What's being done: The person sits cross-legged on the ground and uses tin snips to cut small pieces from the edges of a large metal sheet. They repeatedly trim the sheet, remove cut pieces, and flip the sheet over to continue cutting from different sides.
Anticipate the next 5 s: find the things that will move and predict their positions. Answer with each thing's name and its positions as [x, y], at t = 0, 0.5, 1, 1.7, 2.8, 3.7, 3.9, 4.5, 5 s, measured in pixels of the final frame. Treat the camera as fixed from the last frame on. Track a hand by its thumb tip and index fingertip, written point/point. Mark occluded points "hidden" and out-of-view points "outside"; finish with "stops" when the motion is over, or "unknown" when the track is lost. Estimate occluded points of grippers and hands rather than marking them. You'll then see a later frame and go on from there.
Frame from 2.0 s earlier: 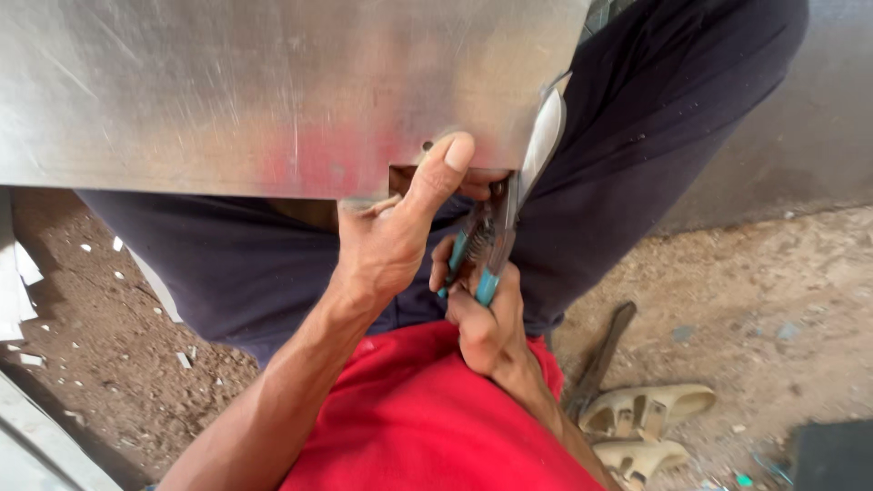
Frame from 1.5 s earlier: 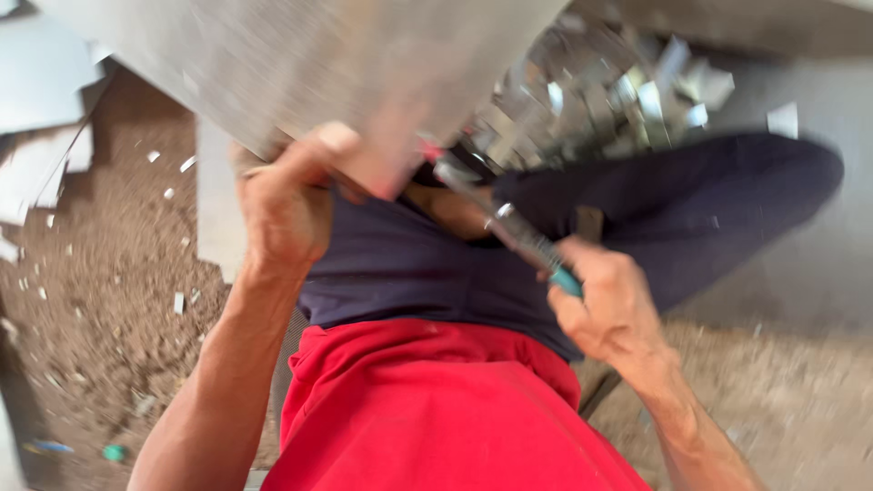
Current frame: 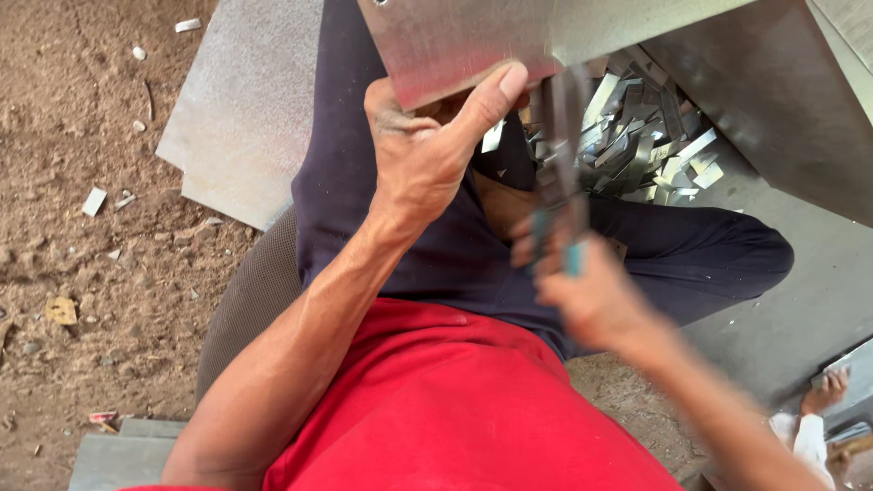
tin snips with teal handles: [561, 177] [594, 148] [603, 154] [517, 175] [500, 148] [557, 342] stops
plain silver metal sheet: [518, 30] [484, 59] [495, 62] [483, 44] outside outside outside outside outside
small brown notched template: [616, 255] [616, 255] [616, 255] [616, 255] [616, 255] [615, 164] [599, 121] [612, 125] [618, 161]
left hand: [515, 85]/[514, 70] [515, 83]/[517, 75] [514, 86]/[512, 77] [515, 86]/[517, 74] [465, 52]/[451, 34] [531, 107]/[520, 95] [527, 96]/[521, 90] [542, 119]/[541, 110] [522, 201]/[515, 118]
right hand: [544, 274]/[520, 221] [593, 204]/[579, 180] [640, 225]/[610, 200] [506, 267]/[490, 232] [527, 240]/[516, 224] [628, 155]/[648, 125] [604, 108]/[622, 92] [613, 113]/[633, 90] [615, 148]/[644, 120]

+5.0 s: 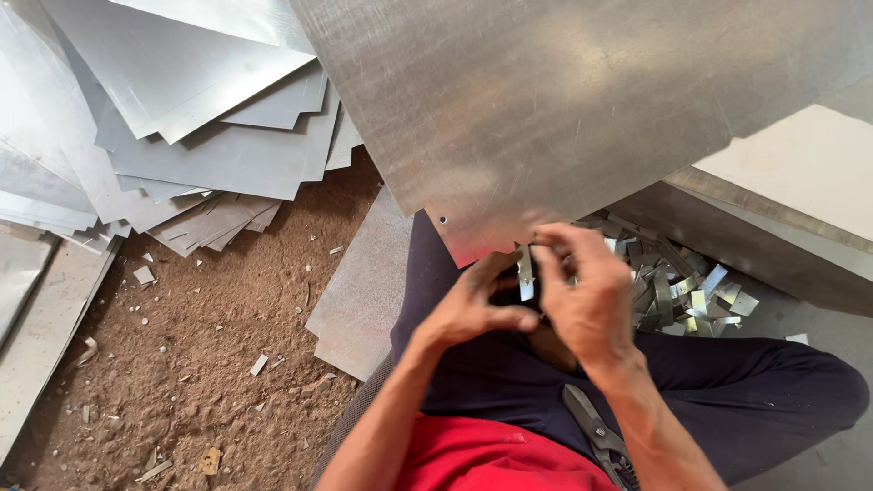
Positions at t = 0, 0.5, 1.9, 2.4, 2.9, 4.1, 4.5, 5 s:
plain silver metal sheet: [559, 89] [516, 60] hidden hidden hidden hidden hidden hidden
metal sheet with white band: [805, 157] [805, 157] [798, 25] [754, 180] [744, 211] [739, 256] [733, 266] [744, 262]
small brown notched template: [565, 265] hidden hidden hidden hidden [757, 425] outside [746, 424]
left hand: [520, 308]/[510, 253] [473, 283]/[475, 282] [781, 72]/outside [684, 177]/[714, 84] [687, 317]/[801, 338] [727, 366]/[832, 382] [727, 346]/[828, 383] [735, 361]/[841, 382]
right hand: [539, 253]/[547, 233] [513, 372]/[516, 355] outside [830, 364]/[858, 342] [741, 451]/[760, 448] [830, 419]/[816, 417] outside/[845, 490] [824, 423]/[829, 425]

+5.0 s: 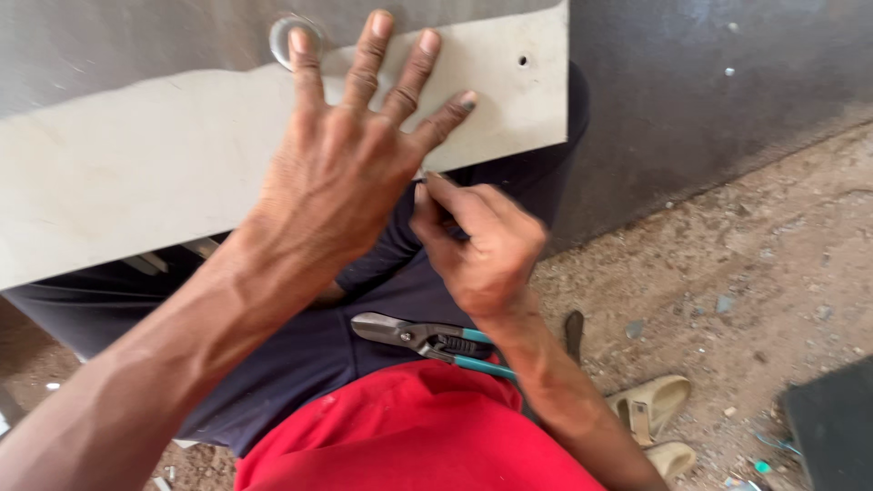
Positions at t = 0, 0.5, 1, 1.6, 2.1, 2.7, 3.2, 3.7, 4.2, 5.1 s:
tin snips with teal handles: [430, 341] [430, 341] [516, 374] [303, 322] [317, 307] [439, 280] [428, 272] [402, 279] [386, 278] [488, 257]
metal sheet with white band: [259, 95] [234, 133] [244, 193] [111, 299] [129, 303] [184, 192] [226, 202] [201, 223] [186, 217] [145, 140]
small brown notched template: [450, 226] [519, 184] stops
left hand: [409, 168]/[484, 97] [478, 249]/[470, 202] [276, 280]/[279, 260] [234, 349]/[236, 341] [174, 362]/[184, 338] [349, 224]/[372, 214] [351, 225]/[365, 214] [339, 251]/[348, 242] [345, 260]/[356, 258] [413, 138]/[413, 125]
right hand: [477, 173]/[487, 166] [524, 309]/[525, 252] [545, 356]/[536, 345] [456, 324]/[433, 278] [459, 293]/[465, 286] [443, 389]/[415, 331] [436, 367]/[411, 322] [416, 352]/[398, 333] [400, 332]/[406, 332] [502, 329]/[498, 328]

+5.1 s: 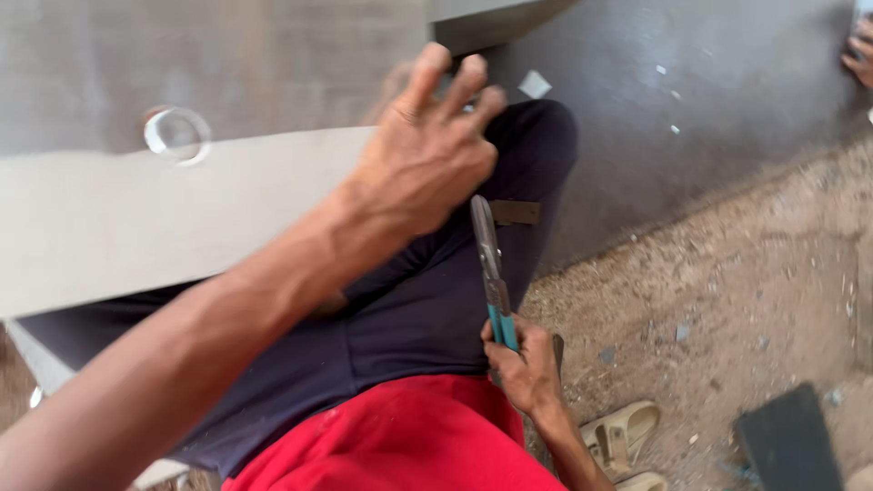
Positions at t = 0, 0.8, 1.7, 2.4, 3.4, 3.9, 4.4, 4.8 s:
tin snips with teal handles: [492, 280] [557, 254] [501, 222] [421, 261] [409, 253] [490, 265] [425, 236] [446, 247]
metal sheet with white band: [205, 136] [257, 135] [309, 124] [205, 224] [162, 230] [182, 188] [185, 170] [191, 177]
left hand: [450, 163]/[451, 153] [440, 198]/[440, 192] [511, 157]/[501, 149] [272, 302]/[242, 265] [274, 317]/[260, 278] [277, 256]/[286, 241] [360, 176]/[369, 164] [335, 192]/[346, 184]
right hand: [496, 351]/[490, 351] [535, 335]/[506, 297] [475, 298]/[460, 287] [479, 307]/[446, 276] [462, 281]/[465, 274] [517, 335]/[497, 320] [427, 324]/[409, 308] [457, 331]/[438, 309]

